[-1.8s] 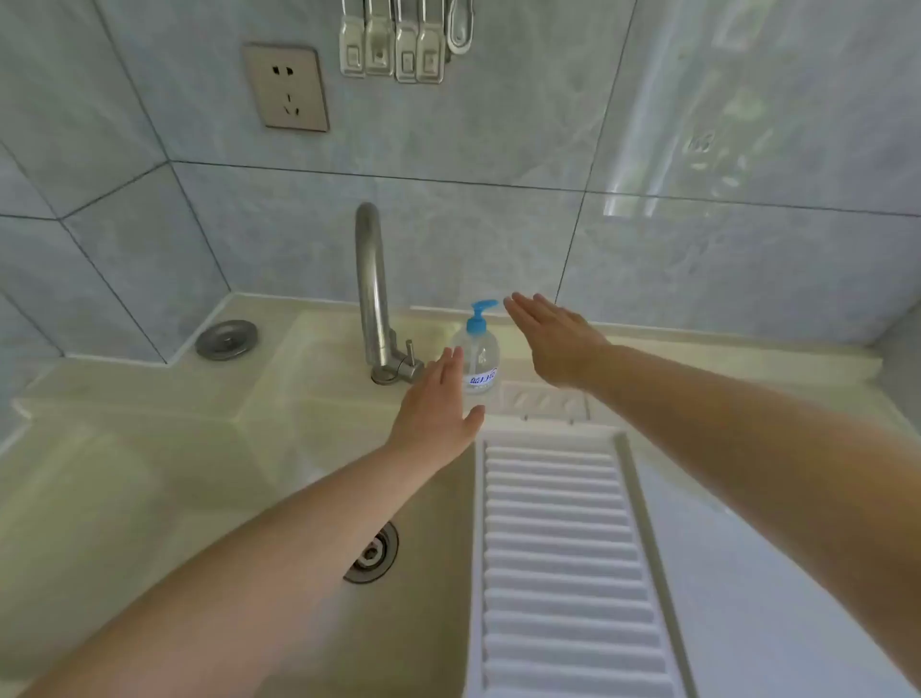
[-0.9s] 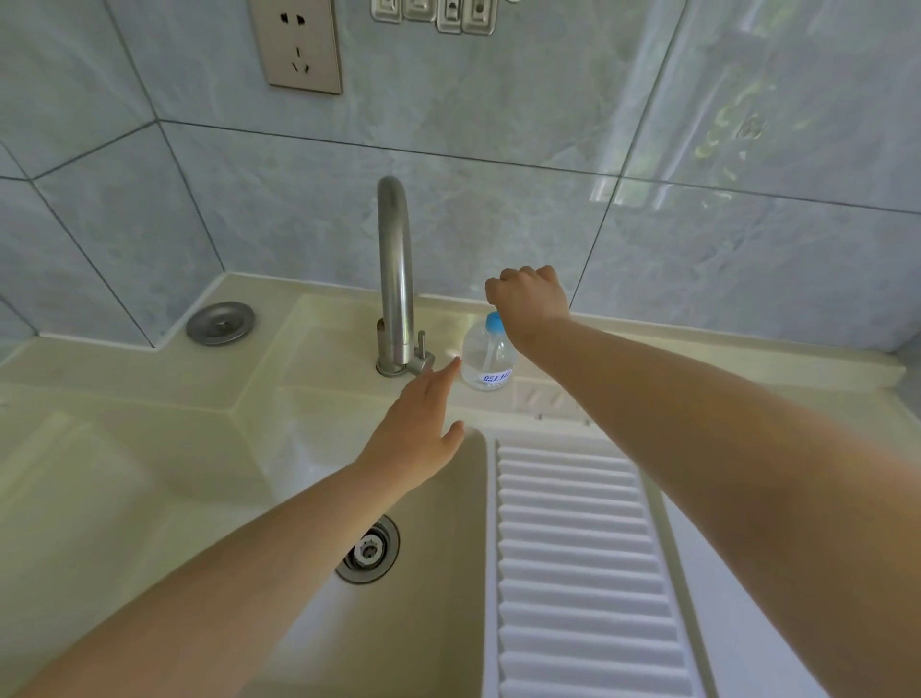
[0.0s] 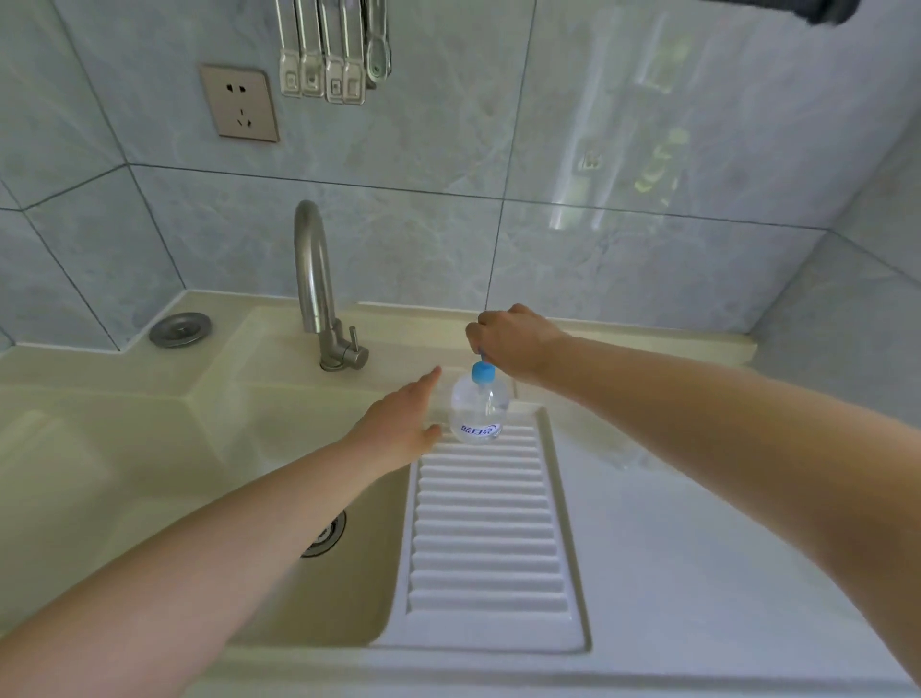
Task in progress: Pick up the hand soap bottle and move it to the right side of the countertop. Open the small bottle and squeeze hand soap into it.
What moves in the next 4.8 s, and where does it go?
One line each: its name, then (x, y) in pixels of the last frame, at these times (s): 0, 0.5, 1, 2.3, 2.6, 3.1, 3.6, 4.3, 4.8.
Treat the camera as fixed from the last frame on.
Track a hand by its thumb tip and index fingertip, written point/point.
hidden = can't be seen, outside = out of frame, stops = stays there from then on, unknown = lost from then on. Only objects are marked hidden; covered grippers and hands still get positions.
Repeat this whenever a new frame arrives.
clear hand soap bottle with blue pump: (479, 406) (624, 516) (695, 558) (672, 542) stops
small clear plastic bottle: hidden hidden hidden (660, 453) (661, 451) (703, 450) (763, 596) (773, 615) (762, 608)
white pump cap with dip tube: hidden hidden (684, 424) (684, 424) (688, 419) (816, 419) (869, 548) (860, 556) (876, 559)
left hand: (437, 425)/(436, 362) (578, 530)/(562, 465) (634, 568)/(611, 498) (596, 474)/(613, 468) (592, 466)/(602, 459) (722, 468)/(688, 409) (816, 625)/(763, 576) (826, 630)/(790, 598) (814, 621)/(777, 583)
right hand: (489, 347)/(479, 338) (638, 445)/(620, 440) (711, 494)/(695, 484) (670, 416)/(657, 385) (659, 415)/(647, 393) (760, 405)/(744, 385) (784, 536)/(784, 507) (802, 542)/(791, 470) (785, 542)/(807, 447)

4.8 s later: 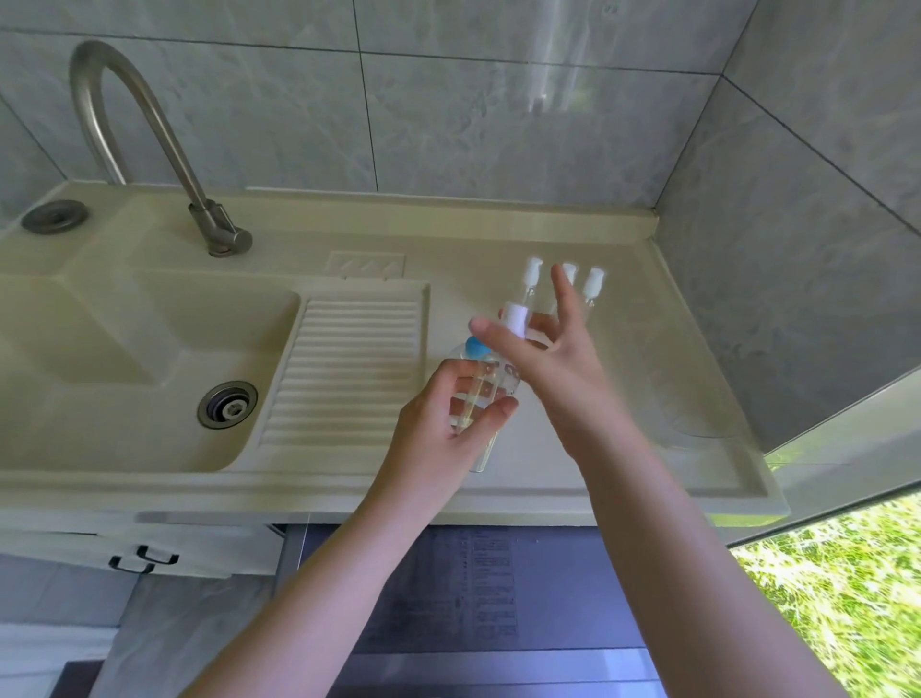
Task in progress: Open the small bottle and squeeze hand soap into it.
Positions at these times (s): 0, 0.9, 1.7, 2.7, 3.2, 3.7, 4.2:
small clear plastic bottle: (484, 396) (467, 420) (456, 424) (424, 406) (429, 393) (426, 377) (430, 363)
white pump cap with dip tube: (514, 319) (637, 298) (573, 435) (558, 436) stops
left hand: (511, 397)/(494, 372) (494, 412)/(478, 392) (481, 413)/(462, 388) (445, 412)/(426, 393) (446, 395)/(425, 379) (446, 386)/(426, 364) (444, 373)/(431, 344)
right hand: (472, 324)/(548, 257) (622, 296)/(655, 278) (569, 442)/(573, 427) (473, 320)/(478, 310) (496, 326)/(471, 325) (475, 331)/(484, 332) (481, 318)/(482, 328)

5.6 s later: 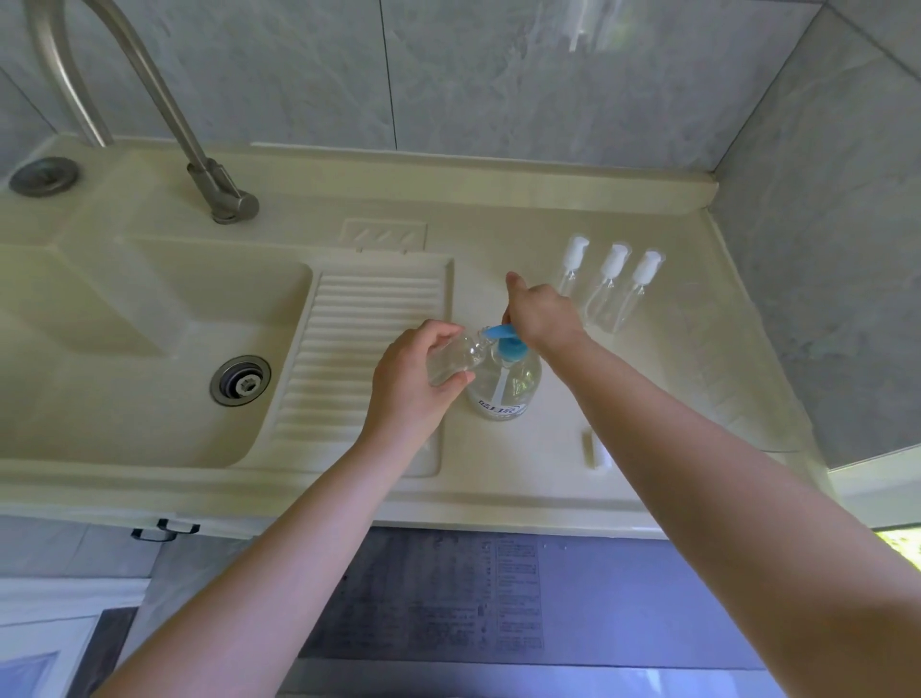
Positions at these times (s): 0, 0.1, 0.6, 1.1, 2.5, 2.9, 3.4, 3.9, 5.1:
left hand: (470, 375)/(460, 337) (469, 374)/(459, 335) (468, 371)/(460, 332) (473, 373)/(466, 328) (471, 370)/(464, 324) (469, 368)/(462, 323) (463, 367)/(458, 323) (460, 367)/(455, 320) (460, 361)/(458, 310)

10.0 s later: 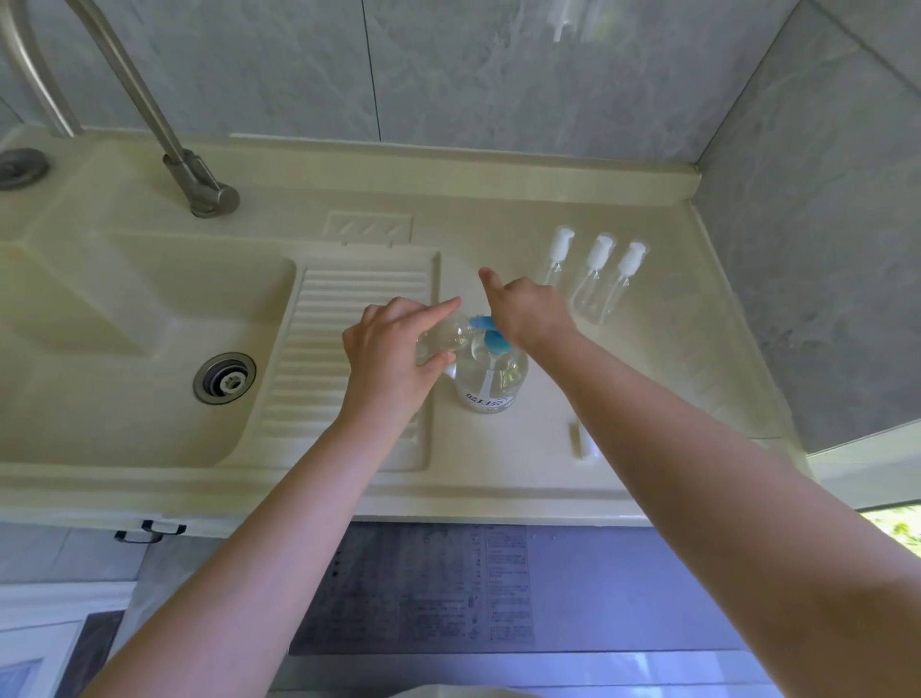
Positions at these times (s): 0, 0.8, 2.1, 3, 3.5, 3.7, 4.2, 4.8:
left hand: (452, 352)/(455, 296) (450, 349)/(456, 291) (450, 347)/(454, 290) (452, 347)/(458, 290) (452, 346)/(460, 289) (456, 352)/(461, 292) (459, 355)/(442, 315) (435, 357)/(426, 311)

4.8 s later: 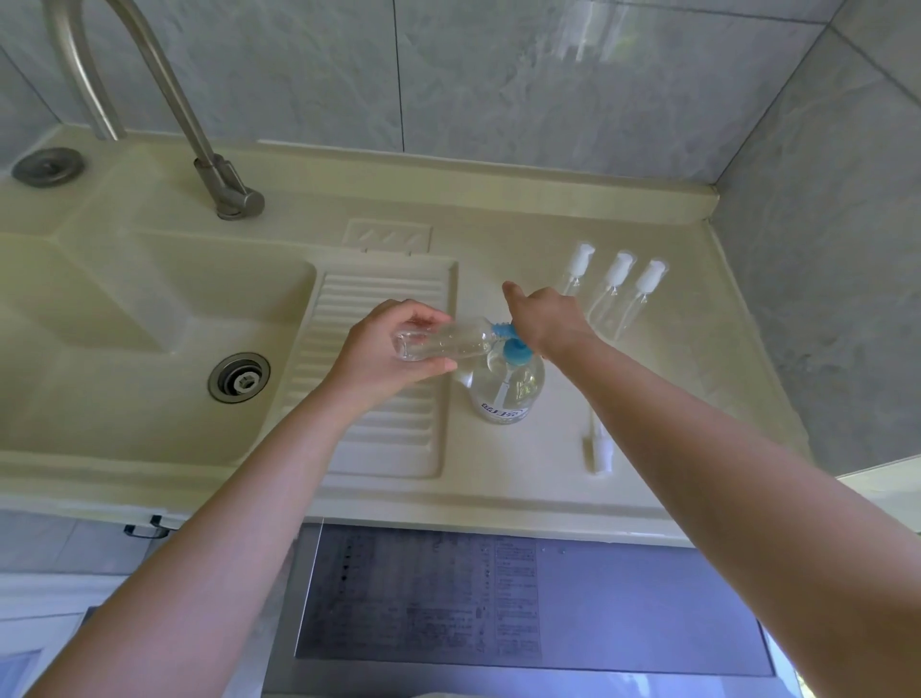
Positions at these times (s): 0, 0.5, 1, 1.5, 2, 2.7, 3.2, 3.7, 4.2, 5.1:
right hand: (514, 286)/(520, 322) (512, 285)/(516, 323) (528, 301)/(524, 314) (514, 295)/(520, 323) (520, 298)/(519, 318) (526, 312)/(523, 324) (512, 300)/(524, 332) (499, 288)/(521, 334) (499, 280)/(511, 331) (513, 279)/(516, 319)

